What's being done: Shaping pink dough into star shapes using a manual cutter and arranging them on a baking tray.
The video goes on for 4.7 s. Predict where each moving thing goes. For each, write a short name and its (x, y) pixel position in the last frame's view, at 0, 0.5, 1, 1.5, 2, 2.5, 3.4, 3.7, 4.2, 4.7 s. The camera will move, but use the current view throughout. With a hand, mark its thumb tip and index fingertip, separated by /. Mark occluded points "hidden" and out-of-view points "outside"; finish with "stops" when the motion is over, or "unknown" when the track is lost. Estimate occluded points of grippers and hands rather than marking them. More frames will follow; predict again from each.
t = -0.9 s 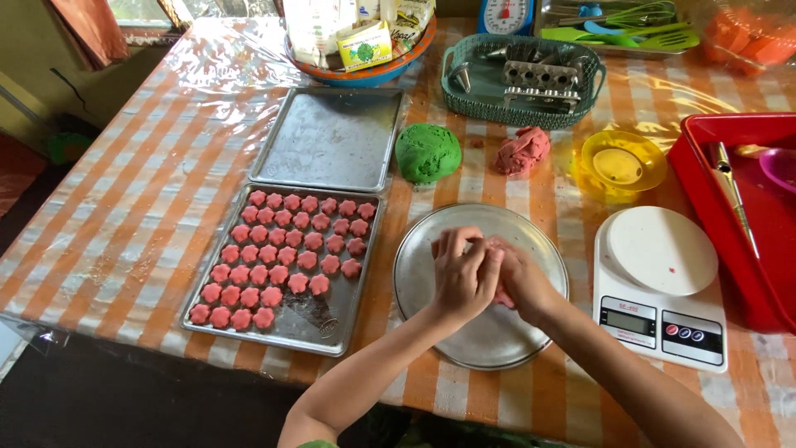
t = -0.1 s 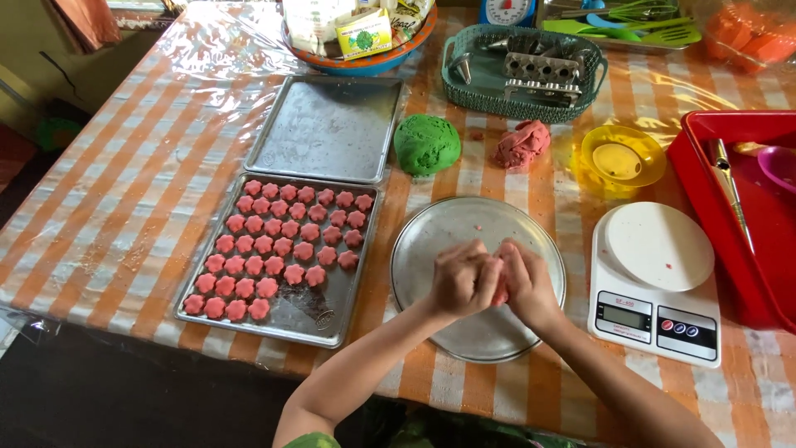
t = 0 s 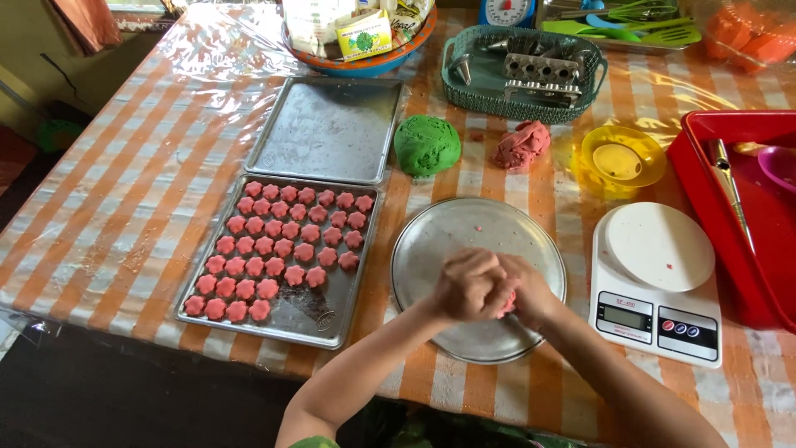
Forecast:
pink dough ball: (501, 296) (485, 270) (495, 277) (506, 266) (487, 266) (510, 268) (495, 271) (503, 266) (493, 261) (500, 266)
left hand: (512, 281)/(490, 297) (475, 227)/(484, 203) (479, 233)/(523, 234) (521, 260)/(527, 259) (482, 228)/(517, 228) (530, 302)/(529, 228) (501, 239)/(510, 258) (504, 248)/(520, 255) (491, 227)/(509, 249) (502, 242)/(515, 248)
right hand: (486, 270)/(484, 284) (489, 263)/(465, 242) (491, 255)/(487, 273) (544, 241)/(524, 224) (487, 281)/(487, 234) (518, 242)/(509, 271) (465, 301)/(487, 229) (487, 271)/(487, 232) (476, 295)/(498, 218) (490, 272)/(491, 237)

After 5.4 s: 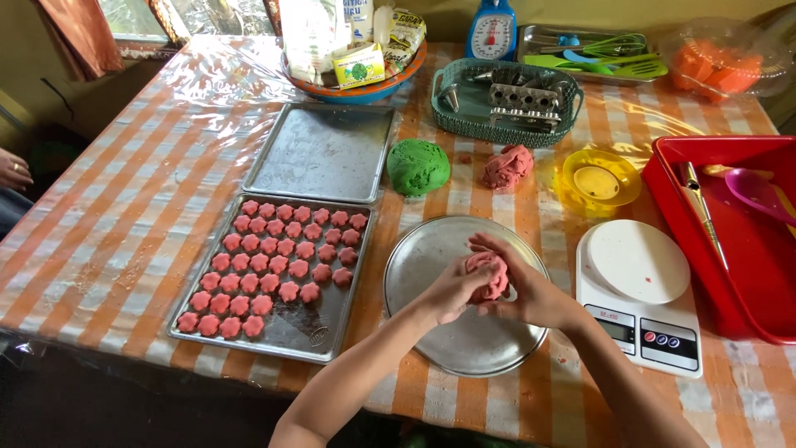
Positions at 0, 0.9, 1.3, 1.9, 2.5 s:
left hand: (506, 258)/(494, 278) (508, 280)/(494, 290) (503, 283)/(499, 267) (480, 241)/(500, 251) (471, 243)/(501, 218)
right hand: (480, 312)/(475, 234) (480, 294)/(465, 239) (498, 276)/(473, 235) (480, 268)/(471, 237) (463, 285)/(499, 222)

